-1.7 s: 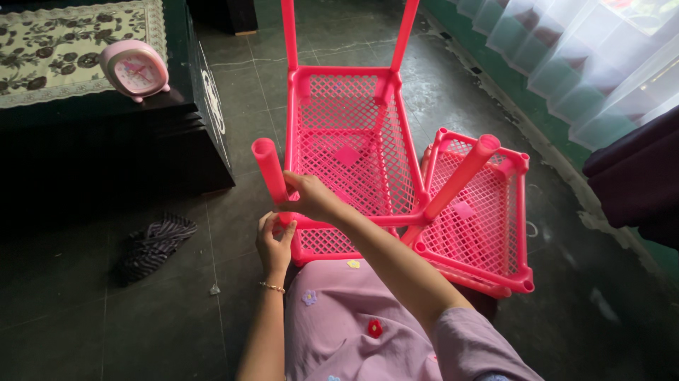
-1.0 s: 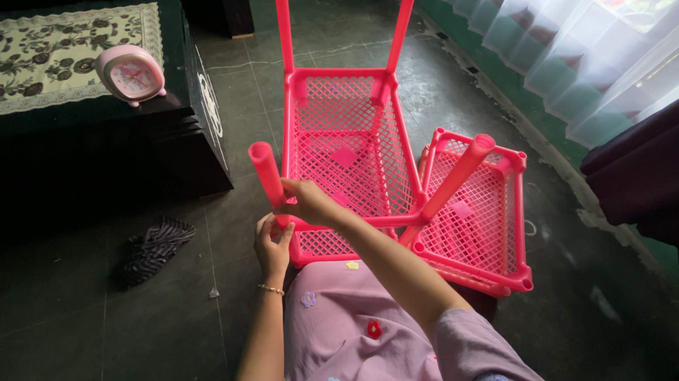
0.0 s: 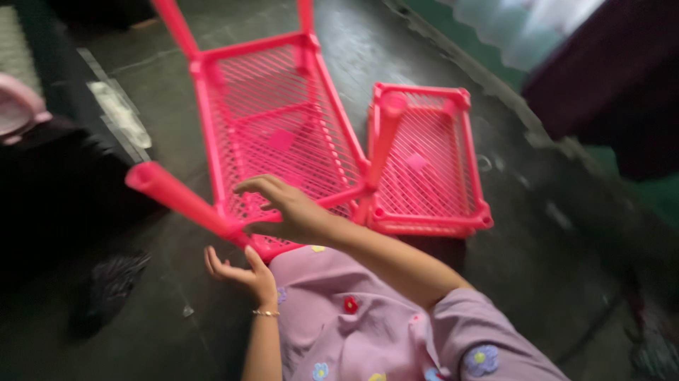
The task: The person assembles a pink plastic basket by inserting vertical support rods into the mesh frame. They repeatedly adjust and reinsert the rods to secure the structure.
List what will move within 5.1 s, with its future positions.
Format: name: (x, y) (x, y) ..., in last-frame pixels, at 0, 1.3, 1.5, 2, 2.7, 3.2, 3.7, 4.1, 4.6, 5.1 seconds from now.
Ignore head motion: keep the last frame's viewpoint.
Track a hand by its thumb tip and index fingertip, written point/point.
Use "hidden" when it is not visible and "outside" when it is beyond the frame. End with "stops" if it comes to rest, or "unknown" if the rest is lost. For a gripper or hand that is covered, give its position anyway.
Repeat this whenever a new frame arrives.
pink mesh basket tray: (422, 159) (424, 160) (430, 151) (529, 45) outside (242, 48) (238, 62) (240, 68) (254, 72) (243, 80)
left hand: (255, 245)/(220, 246) (386, 219)/(372, 207) (392, 214)/(378, 201) (453, 181)/(426, 143) (147, 164)/(134, 119) (84, 176)/(88, 145) (97, 188)/(104, 161) (114, 194)/(121, 169) (127, 195)/(131, 168) (122, 212)/(124, 180)
right hand: (252, 232)/(239, 190) (478, 207)/(486, 194) (488, 202)/(496, 188) (605, 138)/(630, 117) (476, 55)/(461, 4) (397, 84)/(385, 35) (383, 99)/(371, 56) (385, 99)/(371, 60) (386, 99)/(375, 64) (376, 107)/(364, 80)

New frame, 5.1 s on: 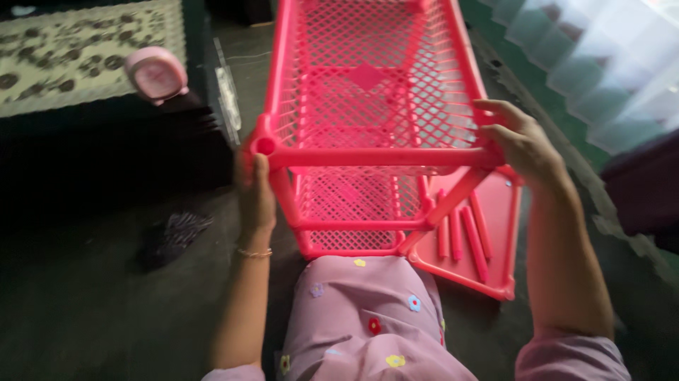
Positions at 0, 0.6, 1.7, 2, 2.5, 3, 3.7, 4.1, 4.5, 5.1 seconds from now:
pink plastic rack frame: (355, 193) (339, 206) (332, 202) (348, 190) (362, 182) (367, 176) (360, 174) (353, 176) (355, 167) (346, 127)
pink mesh basket tray: (368, 79) (360, 78) (352, 78) (359, 68) (370, 67) (374, 62) (369, 64) (363, 60) (370, 54) (373, 22)
pink support rod: (284, 196) (284, 196) (284, 196) (284, 196) (284, 196) (284, 196) (284, 196) (274, 179) (268, 153) (261, 80)
left hand: (258, 155)/(261, 133) (265, 165)/(262, 147) (269, 165)/(266, 150) (304, 185)/(275, 174) (471, 182)/(469, 159) (485, 160)/(467, 145) (467, 174)/(460, 156) (299, 190)/(265, 177) (283, 167)/(263, 147) (292, 128)/(274, 99)
right hand: (481, 129)/(475, 104) (266, 163)/(257, 144) (285, 173)/(273, 141) (457, 136)/(456, 109) (497, 150)/(492, 127) (489, 151)/(492, 137) (480, 158)/(493, 135) (435, 197)/(434, 176) (428, 197)/(425, 182) (381, 168)/(386, 150)

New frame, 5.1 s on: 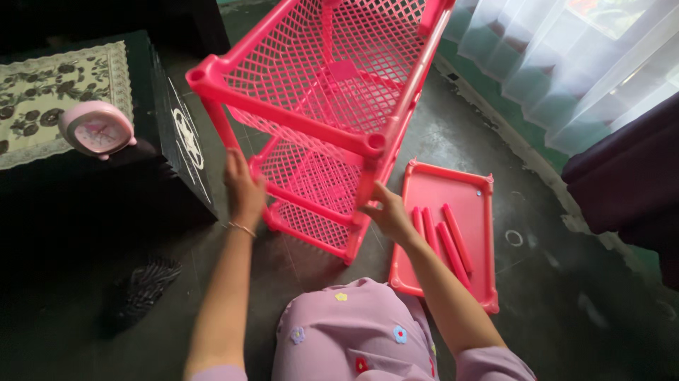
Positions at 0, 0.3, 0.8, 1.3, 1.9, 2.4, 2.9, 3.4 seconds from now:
pink plastic rack frame: (318, 169) (317, 151) (322, 170) (324, 173) (323, 143) (307, 161) (285, 176) (273, 197)
pink mesh basket tray: (334, 64) (316, 51) (321, 83) (323, 82) (329, 39) (307, 66) (282, 101) (267, 124)
pink support rod: (224, 127) (203, 105) hidden hidden (232, 47) (249, 46) (264, 70) (252, 86)
left hand: (262, 175)/(240, 148) (329, 197)/(313, 181) (299, 236)/(293, 227) (277, 232)/(272, 221) (230, 152)/(210, 137) (373, 190)/(360, 168) (310, 229)/(296, 216) (275, 234)/(264, 218)
right hand: (359, 208)/(363, 189) (319, 191)/(319, 169) (407, 144)/(423, 130) (431, 129)/(443, 110) (424, 139)/(432, 126) (377, 199)/(382, 184) (319, 267)/(314, 248) (259, 248)/(245, 225)

